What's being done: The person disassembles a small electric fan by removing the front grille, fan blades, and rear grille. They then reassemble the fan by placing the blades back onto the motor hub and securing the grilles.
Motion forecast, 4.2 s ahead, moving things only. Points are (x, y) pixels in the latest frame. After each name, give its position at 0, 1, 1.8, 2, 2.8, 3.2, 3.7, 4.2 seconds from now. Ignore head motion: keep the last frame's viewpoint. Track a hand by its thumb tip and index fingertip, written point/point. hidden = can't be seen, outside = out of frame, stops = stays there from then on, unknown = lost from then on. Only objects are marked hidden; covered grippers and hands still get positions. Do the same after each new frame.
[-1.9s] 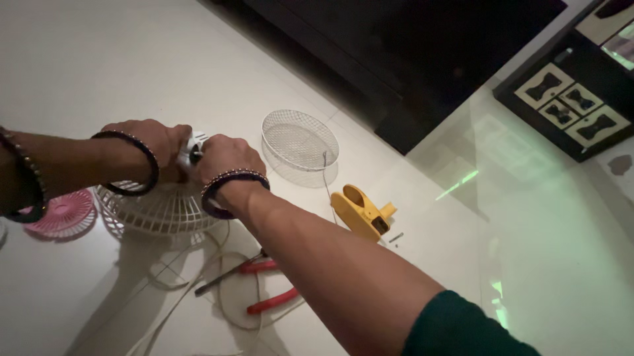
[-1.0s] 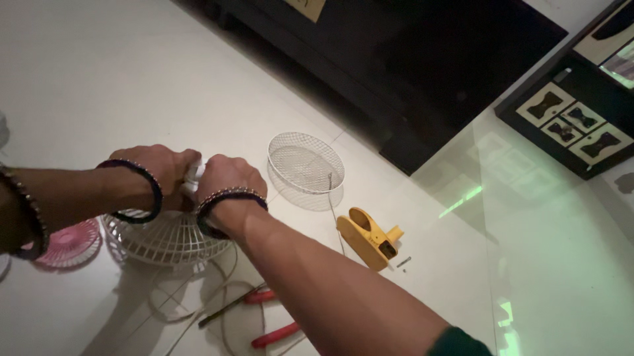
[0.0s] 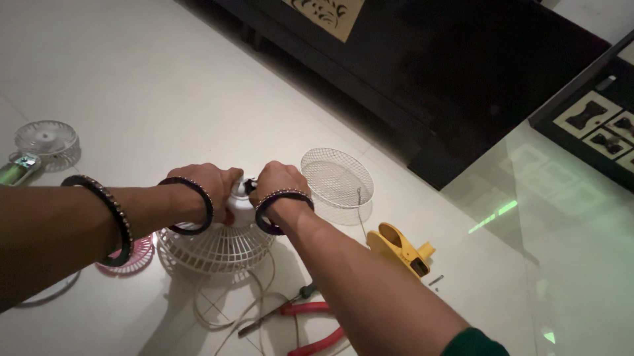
black cloth with grey and white stripes: (251, 186) (234, 189) (242, 203) (261, 187) (266, 205) (229, 191) (266, 206) (231, 191)
left hand: (230, 226)/(233, 184) (224, 224)/(210, 177) (226, 229)/(223, 191) (226, 228)/(224, 189) (214, 229)/(227, 185) (214, 223)/(222, 187) (216, 220)/(222, 184) (218, 222)/(219, 192)
right hand: (254, 196)/(265, 187) (233, 209)/(229, 198) (253, 209)/(243, 213) (268, 191)/(260, 180) (275, 207)/(260, 203) (242, 220)/(232, 204) (272, 205)/(263, 197) (238, 199)/(229, 186)

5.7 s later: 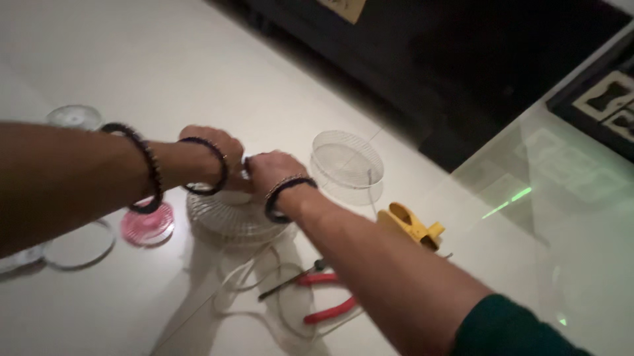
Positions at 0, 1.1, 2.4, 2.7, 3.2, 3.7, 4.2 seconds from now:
black cloth with grey and white stripes: (249, 165) (269, 188) (253, 160) (257, 166) (254, 166) (279, 213) (253, 235)
left hand: (256, 194)/(226, 166) (250, 199)/(229, 168) (245, 207)/(228, 161) (242, 203)/(225, 162) (245, 212)/(224, 162) (231, 211)/(190, 177) (209, 234)/(181, 204)
right hand: (249, 185)/(254, 175) (277, 191)/(274, 180) (243, 192)/(260, 182) (247, 201)/(247, 184) (245, 195)/(250, 180) (276, 223)/(277, 215) (245, 275)/(238, 256)

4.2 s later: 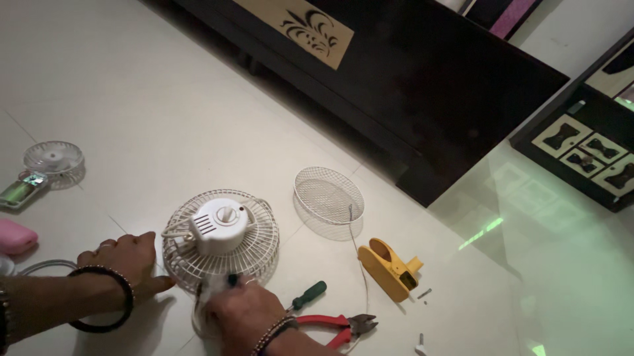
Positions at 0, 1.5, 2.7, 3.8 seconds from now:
white fan motor with grille and cord: (221, 239) (222, 236) (237, 202) (245, 208)
black cloth with grey and white stripes: (224, 289) outside outside hidden
left hand: (175, 285)/(145, 253) (188, 226)/(175, 226) (272, 156)/(260, 167) (262, 188)/(257, 187)
right hand: (214, 332)/(207, 310) (200, 273)/(189, 219) (254, 179)/(270, 181) (238, 227)/(257, 213)

